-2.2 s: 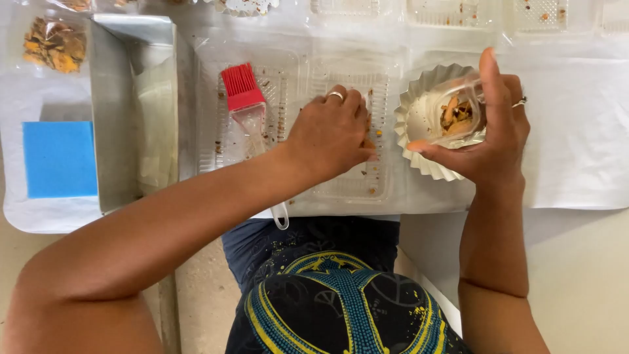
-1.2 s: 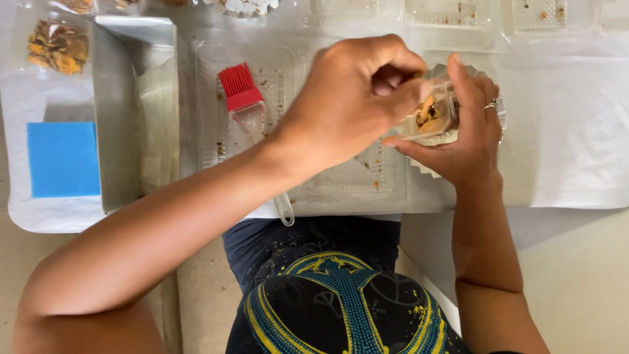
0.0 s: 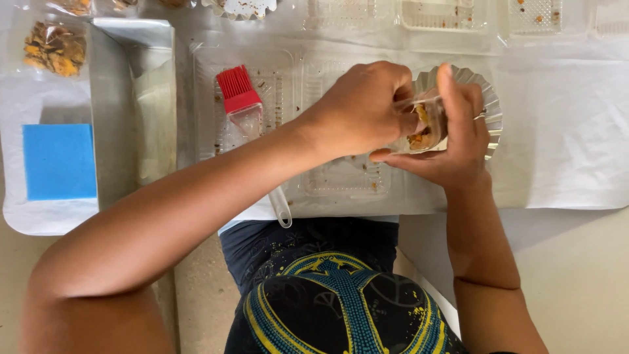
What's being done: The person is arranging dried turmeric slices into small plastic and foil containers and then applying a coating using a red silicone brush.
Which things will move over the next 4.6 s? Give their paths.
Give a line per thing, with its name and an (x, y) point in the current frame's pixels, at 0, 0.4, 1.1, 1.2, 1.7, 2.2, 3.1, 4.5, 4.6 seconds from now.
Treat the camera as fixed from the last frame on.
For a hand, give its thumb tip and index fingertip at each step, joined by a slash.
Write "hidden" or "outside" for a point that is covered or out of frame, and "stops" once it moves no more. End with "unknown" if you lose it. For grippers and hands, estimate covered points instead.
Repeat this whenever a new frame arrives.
clear zip bag of turmeric slices: (421, 124) (425, 123) (422, 119) (433, 116) (464, 111) (461, 114) (454, 116) (523, 85) (505, 93)
left hand: (410, 123)/(397, 119) (425, 122)/(396, 115) (424, 132)/(392, 121) (446, 119)/(413, 109) (349, 144)/(358, 129) (334, 141)/(350, 139) (342, 145)/(348, 152) (351, 118)/(366, 105) (351, 116)/(368, 89)
right hand: (373, 155)/(452, 73) (373, 154)/(457, 70) (368, 156)/(445, 75) (383, 153)/(474, 67) (407, 144)/(506, 58) (403, 143)/(500, 60) (401, 147)/(492, 59) (459, 107)/(596, 28) (447, 108)/(567, 37)

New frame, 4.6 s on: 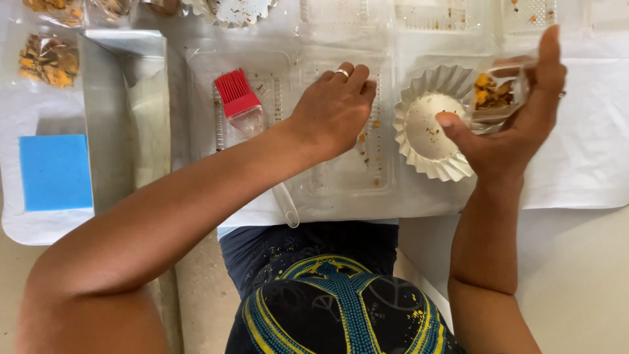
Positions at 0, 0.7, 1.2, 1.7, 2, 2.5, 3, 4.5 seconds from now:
clear zip bag of turmeric slices: (496, 94) (471, 102) (468, 102) (464, 104) (463, 103) (467, 105) (463, 106) (448, 109)
left hand: (345, 119)/(362, 91) (351, 132)/(359, 134) (388, 182)/(365, 130) (349, 128)/(360, 129) (340, 120)/(362, 120) (337, 109)/(352, 99) (329, 128)/(343, 135) (421, 101)/(476, 85)
right hand: (439, 111)/(556, 38) (418, 123)/(518, 51) (414, 126)/(512, 54) (412, 128)/(509, 52) (412, 128)/(504, 54) (414, 129)/(510, 55) (411, 127)/(505, 54) (401, 120)/(474, 56)

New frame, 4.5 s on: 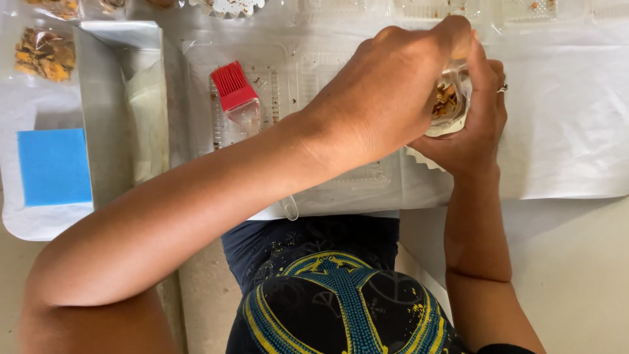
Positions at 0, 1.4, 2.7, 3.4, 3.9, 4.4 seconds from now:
clear zip bag of turmeric slices: (447, 98) (386, 154) (366, 168) (362, 213) (357, 238) outside
left hand: (419, 88)/(475, 70) (349, 159)/(383, 134) (353, 145)/(347, 139) (328, 183)/(341, 191) (337, 234)/(304, 235) outside
right hand: (400, 110)/(473, 42) (421, 138)/(402, 90) (398, 144)/(383, 132) (371, 198)/(377, 188) (378, 228)/(379, 214) (467, 173)/(440, 146)

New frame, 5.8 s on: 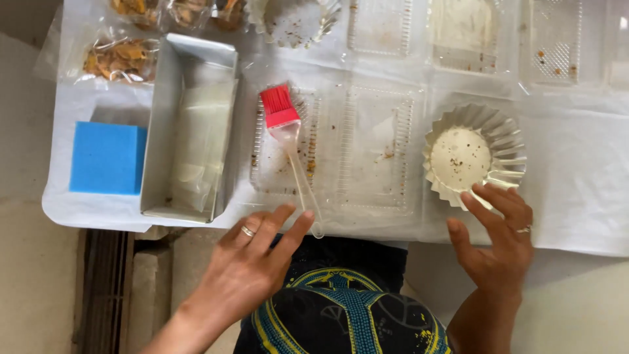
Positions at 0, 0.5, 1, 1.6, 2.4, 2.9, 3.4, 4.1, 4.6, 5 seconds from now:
red silicone brush: (289, 143) (289, 143) (289, 143) (289, 143) (297, 186) (170, 124) (307, 176) (338, 201) (436, 163) (615, 57)
clear plastic clamshell container: (332, 148) (332, 148) (332, 148) (336, 157) (347, 163) (352, 159) (354, 161) (358, 164) (450, 120) outside
left hand: (290, 236)/(309, 215) (318, 217)/(338, 199) (321, 220)/(342, 207) (322, 232)/(338, 220) (309, 246)/(306, 239) (148, 261)/(165, 239) (245, 248)/(251, 244) (306, 232)/(296, 208) (380, 195)/(374, 174) (532, 76)/(556, 58)
right hand: (453, 218)/(465, 199) (491, 221)/(486, 213) (462, 229)/(471, 217) (438, 223)/(455, 181) (430, 221)/(437, 186) (431, 217)/(439, 184) (427, 222)/(436, 189) (433, 227)/(442, 196) (549, 199)/(565, 165) outside

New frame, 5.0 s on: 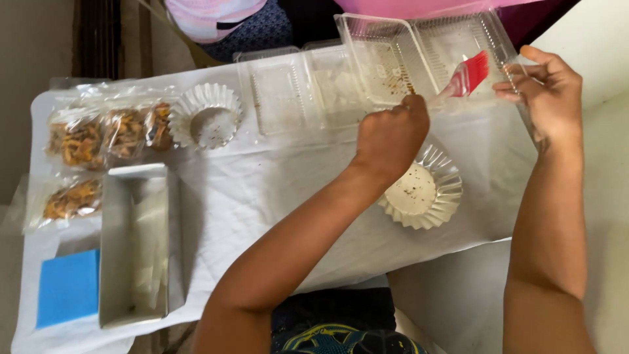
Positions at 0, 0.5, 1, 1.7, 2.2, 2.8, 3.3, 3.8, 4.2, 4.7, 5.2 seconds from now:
red silicone brush: (442, 93) (372, 135) (252, 183) (245, 220) (230, 231) (236, 224) (122, 230) (138, 239) stops
clear plastic clamshell container: (423, 59) (445, 69) (433, 71) stops
clear zip bag of turmeric slices: (124, 132) (124, 132) (124, 132) (124, 132) (124, 132) (124, 132) (124, 132) (124, 132) (137, 117) (160, 154) (255, 225)
empty clear plastic bag: (336, 87) (336, 87) (336, 87) (331, 95) (180, 100) (186, 114) stops
left hand: (396, 120)/(402, 105) (344, 170)/(334, 149) (248, 230)/(240, 225) (236, 260)/(232, 255) (222, 268)/(221, 260) (222, 283)/(221, 269) (104, 296)/(97, 286) (78, 229)/(72, 231) (158, 134)/(106, 99) (174, 183)/(135, 177) (232, 241)/(240, 227)
right hand: (516, 76)/(520, 54) (524, 65)/(519, 52) (391, 95)/(388, 65) (353, 104)/(353, 105) (208, 80)/(210, 85) (233, 128)/(252, 107) (296, 156)/(287, 146) (331, 243)/(313, 224) (333, 265)/(319, 249) (284, 258)/(280, 198) (229, 293)/(241, 175)

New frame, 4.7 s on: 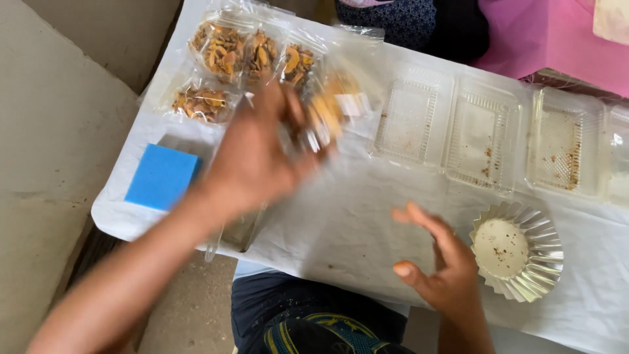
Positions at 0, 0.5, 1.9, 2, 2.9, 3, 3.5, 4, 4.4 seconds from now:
clear zip bag of turmeric slices: (329, 110) (383, 224) (374, 244) (383, 242) (387, 210) (385, 208) (394, 222) (400, 224) (402, 226)
left hand: (329, 145)/(301, 122) (346, 223)/(349, 212) (344, 224)/(367, 217) (344, 219)/(363, 222) (351, 204)/(354, 215) (349, 203)/(350, 210) (357, 202)/(357, 206) (370, 205)/(369, 213) (377, 206)/(380, 215)
right hand: (398, 269)/(413, 207) (352, 282)/(415, 175) (375, 318)/(389, 210) (380, 304)/(402, 211) (423, 209)/(413, 228) (426, 210)/(419, 225) (418, 195)/(420, 210) (462, 267)/(445, 177) (400, 286)/(438, 169)

